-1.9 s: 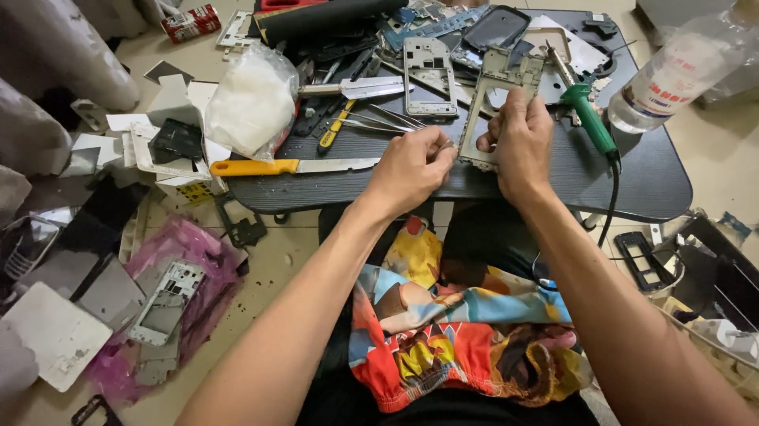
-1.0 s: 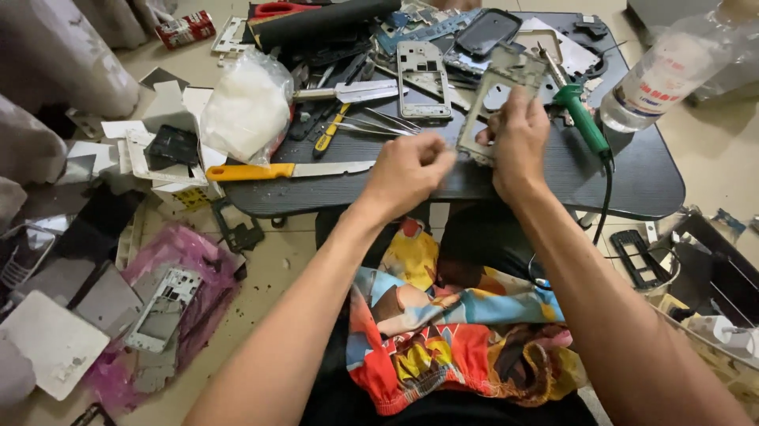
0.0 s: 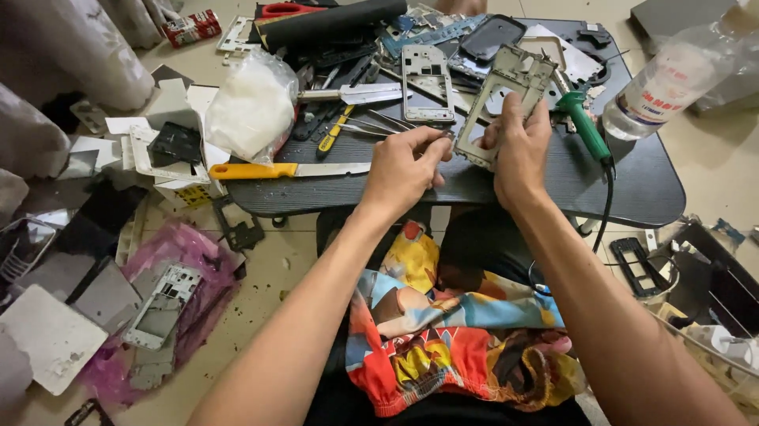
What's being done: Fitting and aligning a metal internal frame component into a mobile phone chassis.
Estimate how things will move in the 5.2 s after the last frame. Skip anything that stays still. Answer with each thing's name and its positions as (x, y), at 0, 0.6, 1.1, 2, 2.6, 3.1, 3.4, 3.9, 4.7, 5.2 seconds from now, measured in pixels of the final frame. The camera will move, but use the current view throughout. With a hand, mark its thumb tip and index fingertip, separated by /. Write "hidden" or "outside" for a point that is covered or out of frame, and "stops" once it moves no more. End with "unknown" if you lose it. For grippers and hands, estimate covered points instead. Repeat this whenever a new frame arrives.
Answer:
left hand: (446, 143)/(454, 144) (446, 151)/(451, 159) (452, 157)/(449, 168) (449, 152)/(451, 162) (449, 159)/(448, 169) (447, 150)/(455, 151) (448, 153)/(449, 157) (448, 156)/(447, 163) stops
right hand: (515, 94)/(515, 90) (470, 99)/(504, 106) stops

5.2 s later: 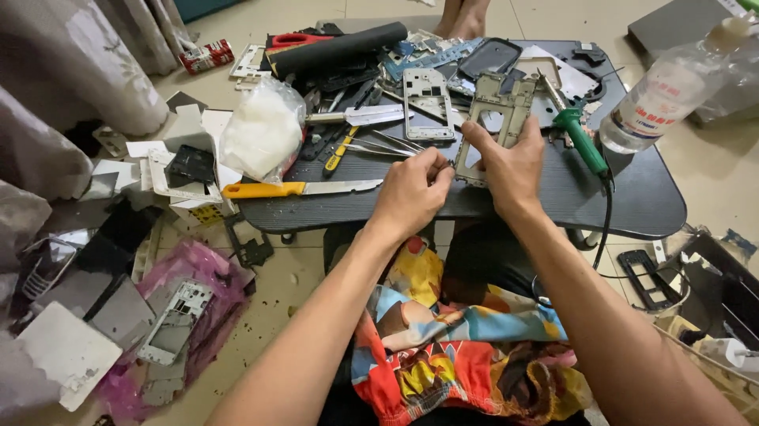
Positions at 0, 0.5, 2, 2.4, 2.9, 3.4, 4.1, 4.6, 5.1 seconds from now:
grey metal phone chassis frame: (495, 128) (494, 132) (477, 210) (479, 208) (459, 159) (509, 139) (500, 137) (516, 130) (518, 137)
left hand: (450, 174)/(448, 177) (449, 175)/(449, 179) (440, 162)/(442, 163) (440, 160)/(441, 162) (409, 139)/(408, 140) (441, 155)/(440, 152) (406, 161)/(396, 156) (383, 165)/(374, 161) (424, 175)/(407, 193)
right hand: (463, 121)/(497, 127) (460, 122)/(495, 128) (476, 157)/(470, 154) (480, 154)/(472, 152) (488, 147)/(494, 140) (489, 125)/(495, 122) (485, 128)/(506, 126) (506, 127)/(521, 125) (497, 132)/(530, 128)

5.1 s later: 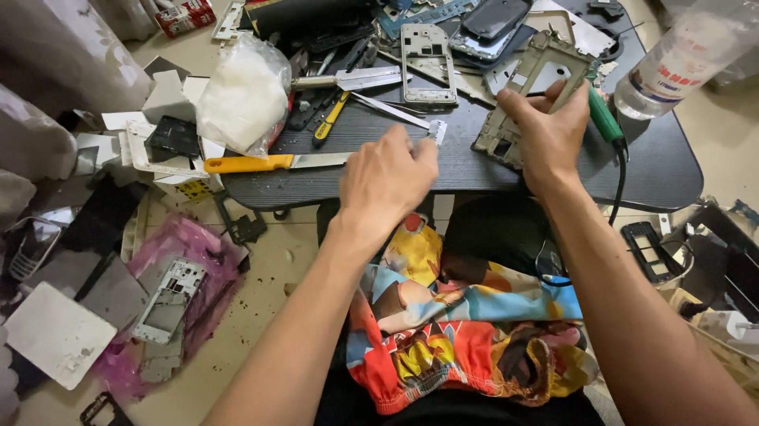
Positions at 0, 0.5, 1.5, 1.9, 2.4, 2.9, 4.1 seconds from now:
grey metal phone chassis frame: (531, 98) (532, 104) (546, 114) (547, 111) (548, 114) (541, 109) (537, 110)
left hand: (425, 143)/(406, 164) (460, 150)/(438, 175) (478, 146)/(460, 163) (483, 140)/(461, 146) (472, 141)/(462, 159) (472, 156)/(452, 179) (473, 165)/(459, 193)
right hand: (508, 93)/(546, 87) (505, 99)/(541, 88) (566, 78)/(534, 81) (566, 77)/(530, 78) (572, 78)/(538, 78) (549, 81)/(533, 88) (553, 75)/(539, 80)

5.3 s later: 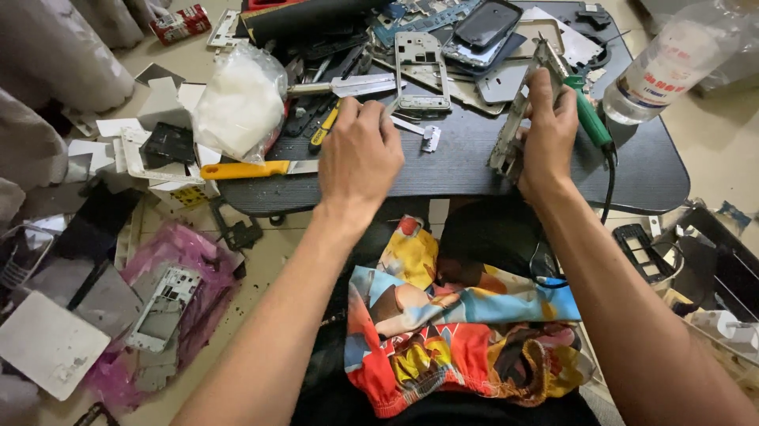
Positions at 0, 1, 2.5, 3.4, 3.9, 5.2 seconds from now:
grey metal phone chassis frame: (525, 112) (501, 117) (487, 96) (465, 96) (460, 101) (450, 103)
metal tweezers: (390, 109) (363, 135) stops
left hand: (386, 123)/(383, 119) (462, 134)/(451, 131) (440, 123)/(448, 129) (442, 132)/(453, 137) (444, 134)/(454, 141) (449, 143)/(451, 150)
right hand: (542, 76)/(529, 86) (511, 78)/(544, 69) (486, 135)/(497, 88) (462, 149)/(479, 78) (460, 152)/(475, 81) (468, 161)/(458, 91)

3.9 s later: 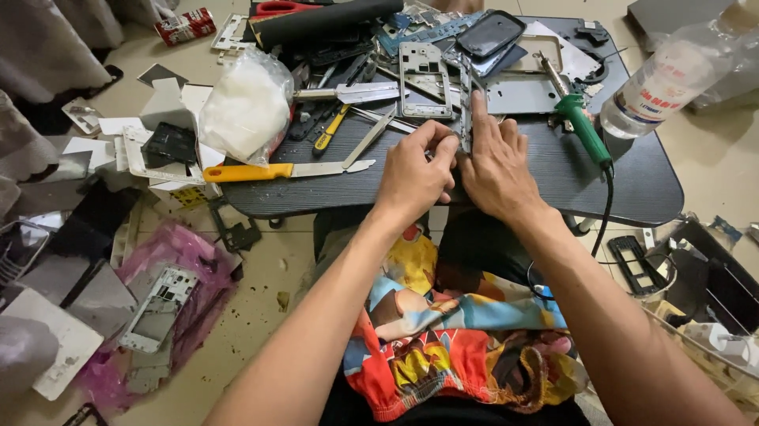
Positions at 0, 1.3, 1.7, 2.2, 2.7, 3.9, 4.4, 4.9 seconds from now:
grey metal phone chassis frame: (466, 109) (456, 110) (453, 121) (453, 120) (455, 121) (480, 112) (477, 114) (475, 121)
left hand: (451, 141)/(460, 148) (455, 150)/(456, 156) (454, 160)/(453, 173) (456, 156)/(456, 167) (454, 158)/(452, 173) (455, 155)/(454, 164) (451, 151)/(451, 161) (457, 159)/(456, 173)
right hand: (464, 158)/(481, 90) (472, 167)/(464, 99) (474, 168)/(456, 103) (476, 169)/(456, 102) (478, 168)/(462, 99) (472, 165)/(482, 91) (476, 168)/(475, 97) (467, 160)/(475, 100)

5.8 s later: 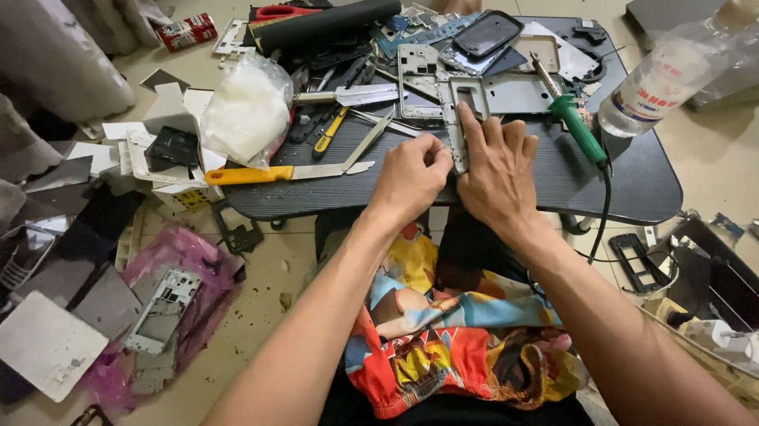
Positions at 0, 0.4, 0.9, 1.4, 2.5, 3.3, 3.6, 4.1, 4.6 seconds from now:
grey metal phone chassis frame: (470, 123) (471, 122) (470, 121) (469, 122) (495, 115) (512, 114) stops
left hand: (447, 155)/(448, 166) (448, 155)/(449, 167) (448, 158)/(451, 172) (447, 158)/(451, 171) (449, 148)/(455, 170) (453, 147)/(457, 151) (449, 153)/(458, 153) (449, 141)/(450, 142) (447, 144)/(450, 152)
right hand: (481, 175)/(462, 101) (473, 170)/(468, 101) (474, 172)/(469, 101) (477, 174)/(468, 102) (499, 101)/(498, 109) (493, 108)/(513, 128) (500, 100)/(518, 117) (494, 104)/(510, 115) (495, 109)/(514, 127)

